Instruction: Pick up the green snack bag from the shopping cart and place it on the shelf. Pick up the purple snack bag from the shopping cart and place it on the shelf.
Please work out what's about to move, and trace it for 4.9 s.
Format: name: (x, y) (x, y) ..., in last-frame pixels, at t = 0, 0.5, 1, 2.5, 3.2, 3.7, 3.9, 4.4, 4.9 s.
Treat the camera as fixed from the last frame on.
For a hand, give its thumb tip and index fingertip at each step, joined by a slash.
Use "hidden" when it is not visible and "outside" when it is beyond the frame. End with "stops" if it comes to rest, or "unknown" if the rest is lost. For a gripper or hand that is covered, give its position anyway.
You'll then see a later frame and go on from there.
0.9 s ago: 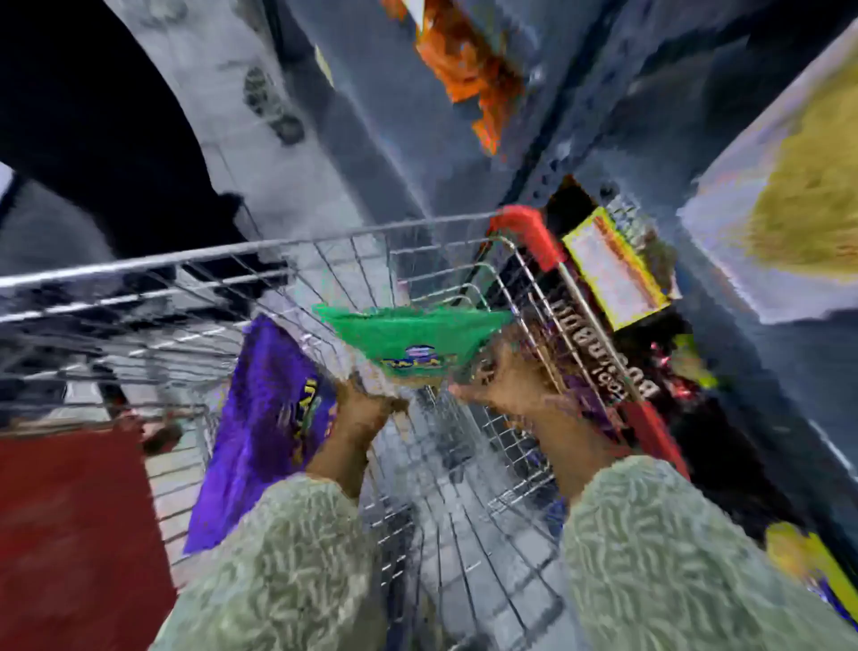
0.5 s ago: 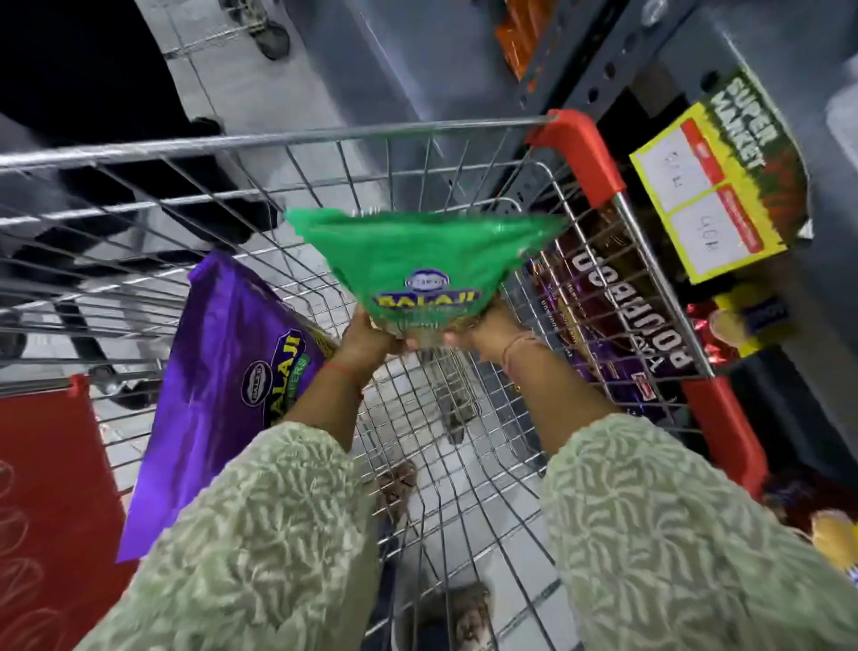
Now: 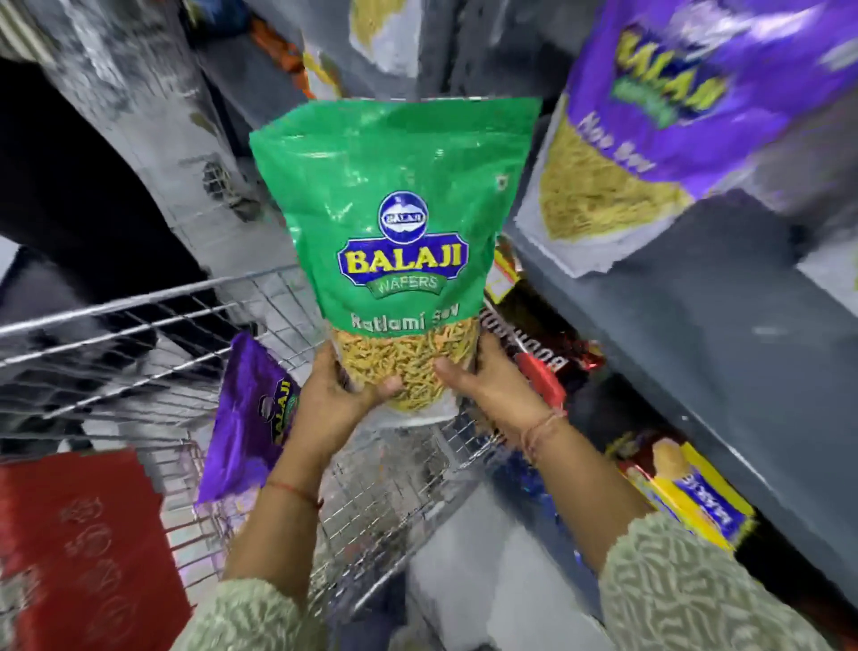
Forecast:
green Balaji Ratlami Sev bag: (399, 262) outside outside hidden hidden hidden outside stops
purple Balaji Aloo Sev bag: (252, 419) (252, 419) hidden (264, 424) (280, 399) (470, 318) (822, 377) outside outside
left hand: (408, 394)/(371, 344) outside/(857, 464) outside (314, 469)/(298, 476) (303, 427)/(268, 429) (422, 400)/(409, 363) (703, 430)/(659, 371) outside outside
right hand: (429, 369)/(446, 339) outside outside (315, 416)/(306, 354) (323, 421)/(316, 388) (461, 416)/(502, 348) (692, 464)/(730, 416) outside outside

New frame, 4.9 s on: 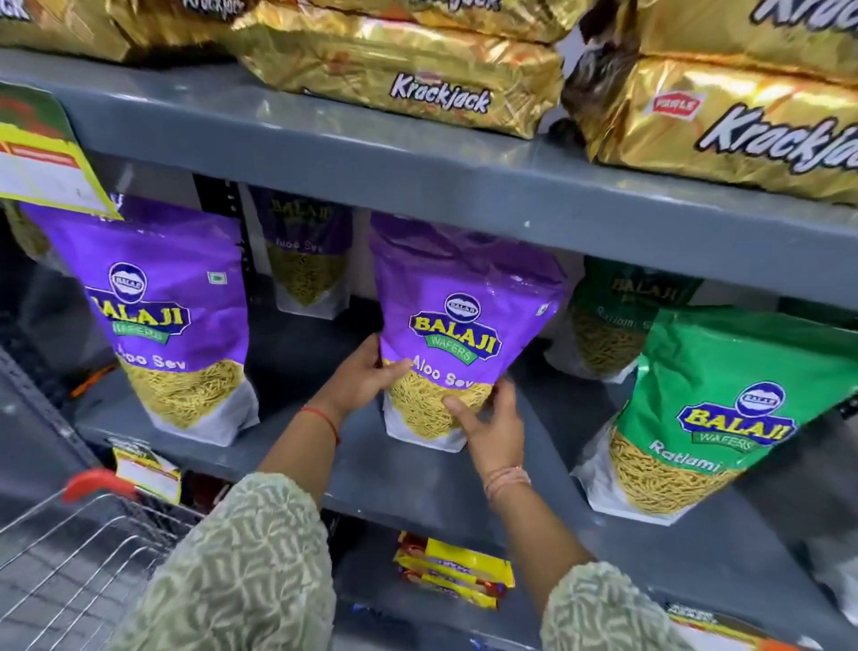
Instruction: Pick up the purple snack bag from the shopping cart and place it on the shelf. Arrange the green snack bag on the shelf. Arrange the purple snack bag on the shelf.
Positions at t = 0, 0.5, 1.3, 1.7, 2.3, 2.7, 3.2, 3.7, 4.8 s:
green Balaji Ratlami Sev bag: (721, 416) (721, 416) (721, 416) (721, 416) (692, 421) (715, 446) (718, 448) (754, 464) (754, 464)
purple Balaji Aloo Sev bag: (450, 333) (439, 349) (429, 372) stops
left hand: (413, 373)/(406, 347) (396, 454)/(383, 403) (380, 476)/(370, 417) (467, 542)/(438, 543) (626, 524)/(601, 470) (640, 561)/(605, 489) (638, 561)/(603, 478) outside/(852, 533) (401, 528)/(387, 517)
right hand: (441, 403)/(474, 377) (430, 463)/(461, 433) (423, 488)/(459, 454) (602, 553)/(652, 524) (654, 541)/(681, 490) (671, 557)/(696, 507) (675, 569)/(707, 506) outside (474, 623)/(487, 568)

